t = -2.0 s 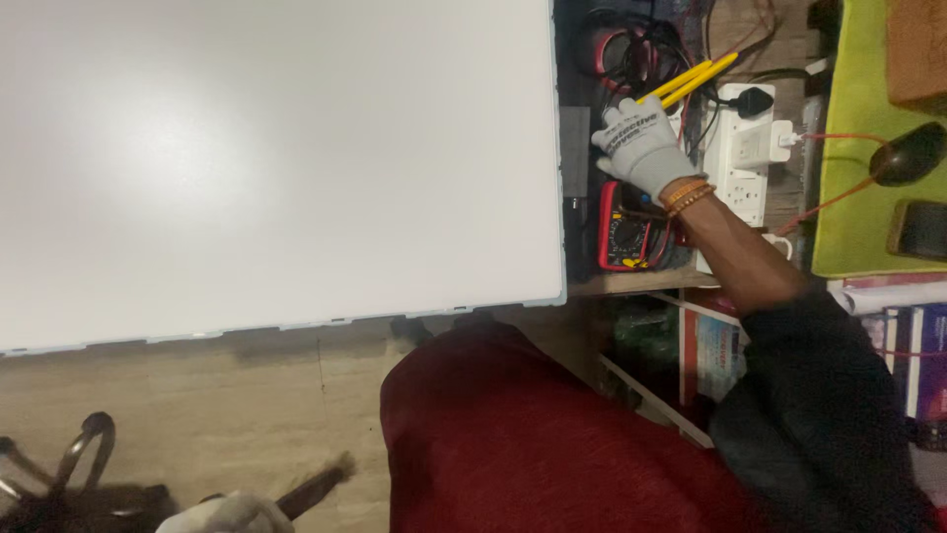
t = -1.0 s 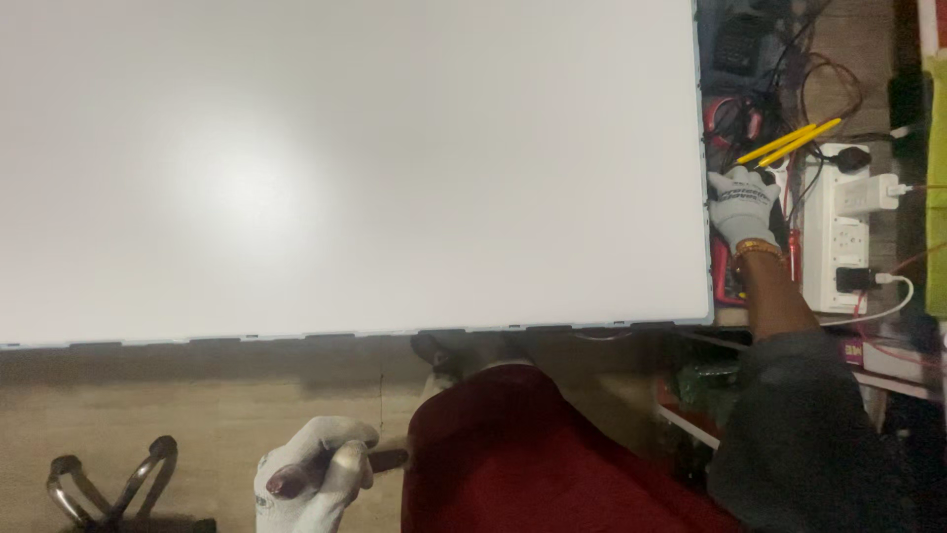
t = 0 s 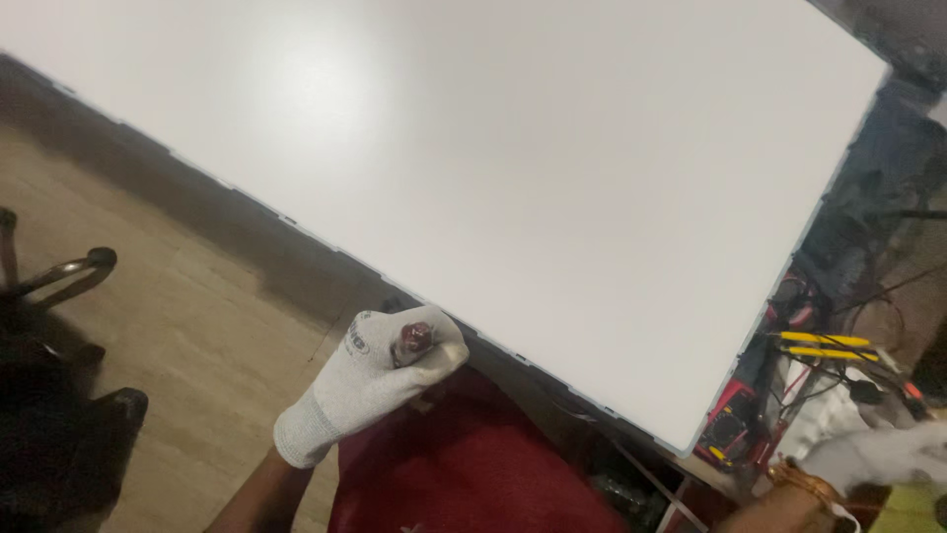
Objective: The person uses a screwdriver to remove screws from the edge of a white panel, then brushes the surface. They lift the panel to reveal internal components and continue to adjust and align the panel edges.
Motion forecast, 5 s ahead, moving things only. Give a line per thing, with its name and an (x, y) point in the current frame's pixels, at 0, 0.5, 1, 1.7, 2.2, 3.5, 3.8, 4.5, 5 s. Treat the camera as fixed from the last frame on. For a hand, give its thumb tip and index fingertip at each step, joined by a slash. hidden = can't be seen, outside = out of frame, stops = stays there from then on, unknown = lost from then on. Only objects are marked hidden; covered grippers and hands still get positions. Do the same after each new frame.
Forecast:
wide brush with dark red handle: (416, 352) (212, 249) outside outside outside outside outside outside outside
black and orange screwdriver-like pry tool: hidden (391, 181) outside outside outside outside outside outside outside
left hand: (460, 355)/(460, 362) (267, 237)/(281, 201) outside outside outside outside outside outside outside
right hand: (839, 370)/(849, 367) (404, 154)/(408, 138) outside outside outside outside outside outside outside

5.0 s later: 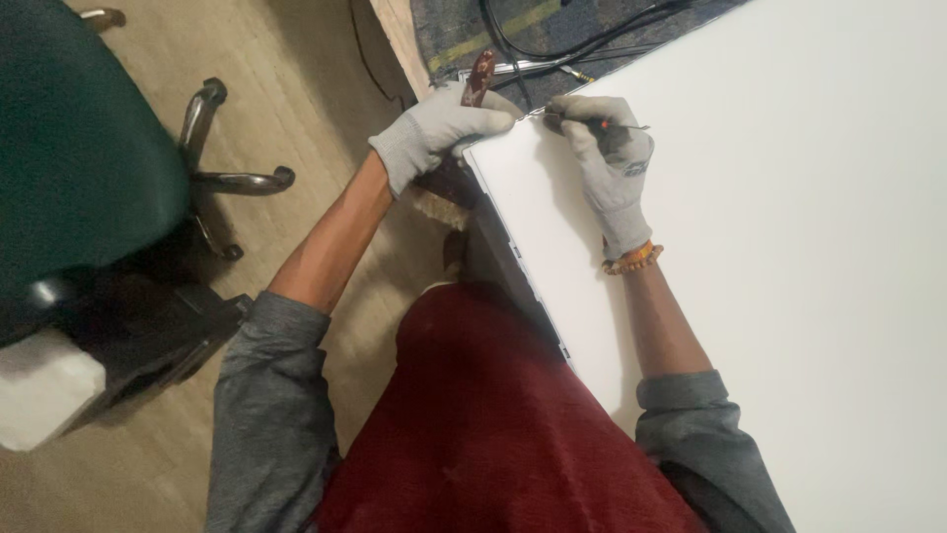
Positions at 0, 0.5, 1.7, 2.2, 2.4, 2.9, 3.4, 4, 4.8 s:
wide brush with dark red handle: (462, 136) (467, 113) (466, 109) (471, 109) (472, 113) (480, 112) (508, 115) (474, 130) (458, 147)
black and orange screwdriver-like pry tool: (592, 121) (584, 128) (589, 117) (576, 131) (571, 148) (571, 153) (572, 157) (593, 135) (585, 147)
left hand: (506, 120)/(517, 118) (507, 123)/(512, 120) (504, 120)/(512, 118) (506, 119)/(513, 119) (505, 119)/(515, 120) (509, 118)/(520, 127) (527, 121)/(527, 130) (500, 138)/(511, 146) (496, 144)/(505, 141)
right hand: (572, 124)/(567, 109) (554, 131)/(552, 115) (571, 118)/(570, 101) (553, 135)/(550, 119) (553, 142)/(548, 137) (554, 156)/(554, 160) (551, 160)/(554, 165) (581, 137)/(590, 138) (563, 145)/(563, 134)

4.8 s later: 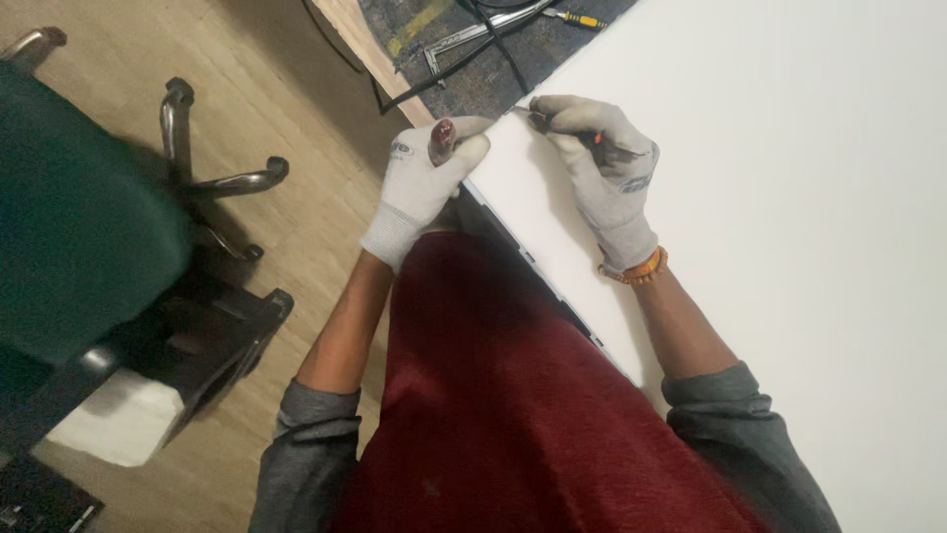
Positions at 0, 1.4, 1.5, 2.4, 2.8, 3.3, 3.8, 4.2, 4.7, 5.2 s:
wide brush with dark red handle: (440, 151) (435, 152) (435, 152) (437, 151) (430, 152) (423, 149) (420, 135) (429, 116) (385, 123) (391, 177)
black and orange screwdriver-like pry tool: (584, 133) (564, 92) (558, 93) (593, 106) (558, 94) (601, 63) (597, 104) (605, 103) (652, 85) (584, 105)
left hand: (481, 141)/(491, 128) (480, 141)/(488, 127) (479, 141)/(488, 126) (483, 141)/(487, 124) (477, 142)/(482, 125) (467, 143)/(472, 121) (499, 135)/(495, 115) (504, 132)/(494, 113) (486, 101)/(463, 85) (471, 147)/(465, 135)
right hand: (559, 136)/(556, 122) (540, 104)/(544, 84) (527, 106)/(537, 89) (564, 104)/(563, 102) (530, 96)/(539, 88) (578, 72)/(586, 50) (568, 111)/(574, 97) (589, 109)/(597, 96) (636, 83)/(632, 68) (551, 112)/(564, 98)

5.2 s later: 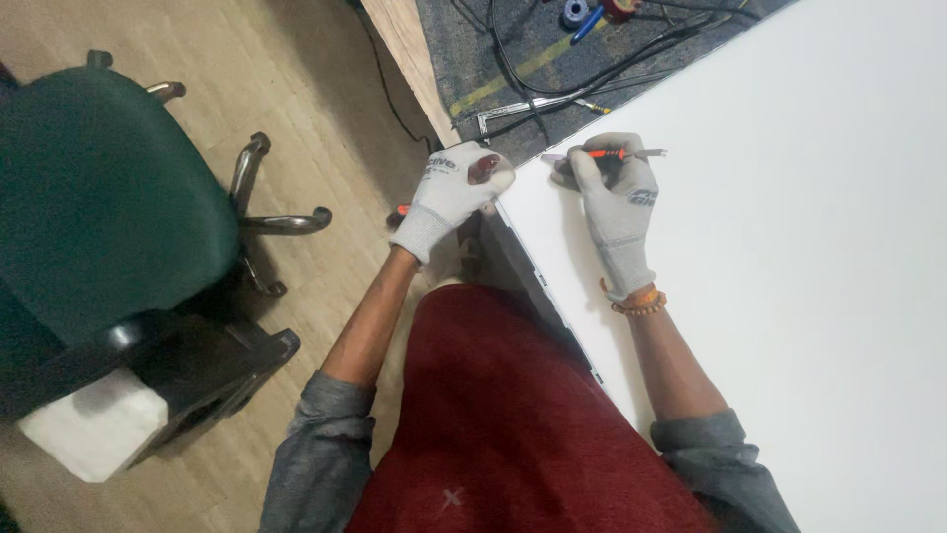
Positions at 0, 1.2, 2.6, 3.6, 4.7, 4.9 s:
wide brush with dark red handle: (441, 194) (454, 187) (418, 116) (428, 269) (521, 394) (520, 419)
black and orange screwdriver-like pry tool: (604, 154) (607, 158) (636, 169) (703, 282) outside outside
left hand: (510, 178)/(506, 172) (520, 172)/(518, 166) (491, 98)/(474, 91) (486, 249)/(484, 238) (574, 419)/(571, 401) (572, 454)/(567, 437)
right hand: (577, 155)/(588, 148) (580, 156)/(588, 148) (613, 166)/(620, 161) (677, 272)/(690, 266) (692, 527)/(707, 526) outside

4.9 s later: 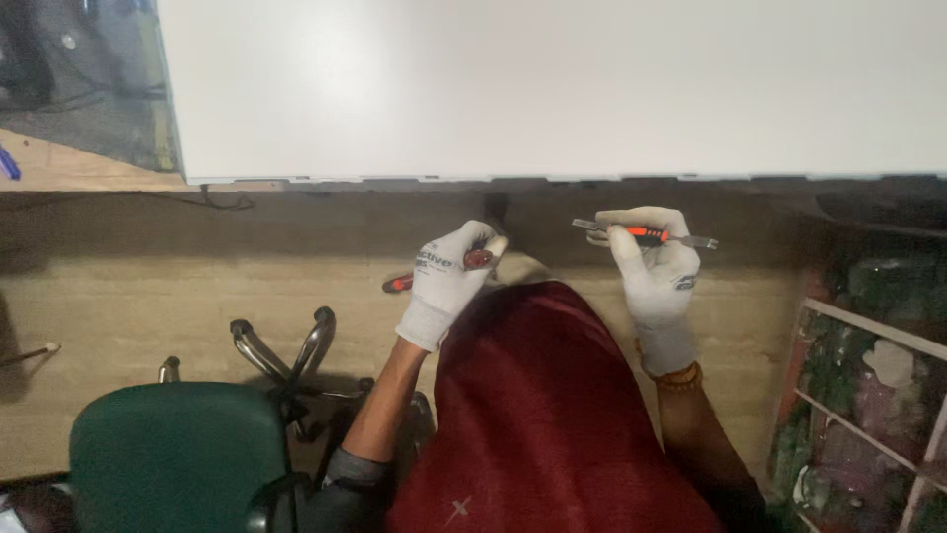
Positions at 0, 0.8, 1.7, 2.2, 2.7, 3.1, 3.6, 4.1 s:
wide brush with dark red handle: (440, 272) (680, 253) outside outside outside outside outside outside
black and orange screwdriver-like pry tool: (644, 232) (904, 263) outside outside hidden hidden hidden hidden
left hand: (503, 243)/(491, 238) (741, 249)/(715, 242) outside outside outside outside outside (351, 5)/(318, 16)
right hand: (616, 227)/(625, 212) (878, 249)/(881, 238) outside outside outside outside outside outside

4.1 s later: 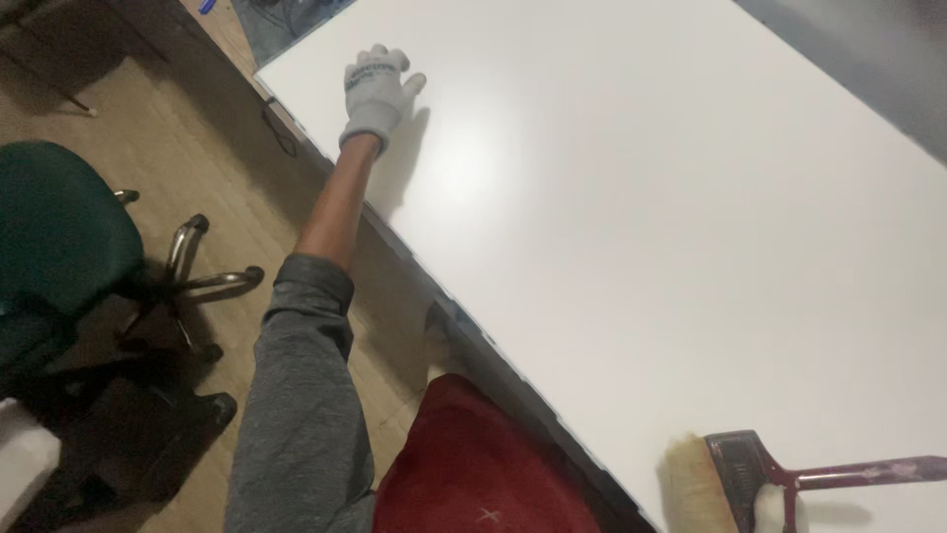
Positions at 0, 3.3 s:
wide brush with dark red handle: (792, 480) (635, 257)
left hand: (423, 82)/(406, 73) (270, 243)/(282, 246)
right hand: (760, 481)/(763, 456) (664, 228)/(671, 213)

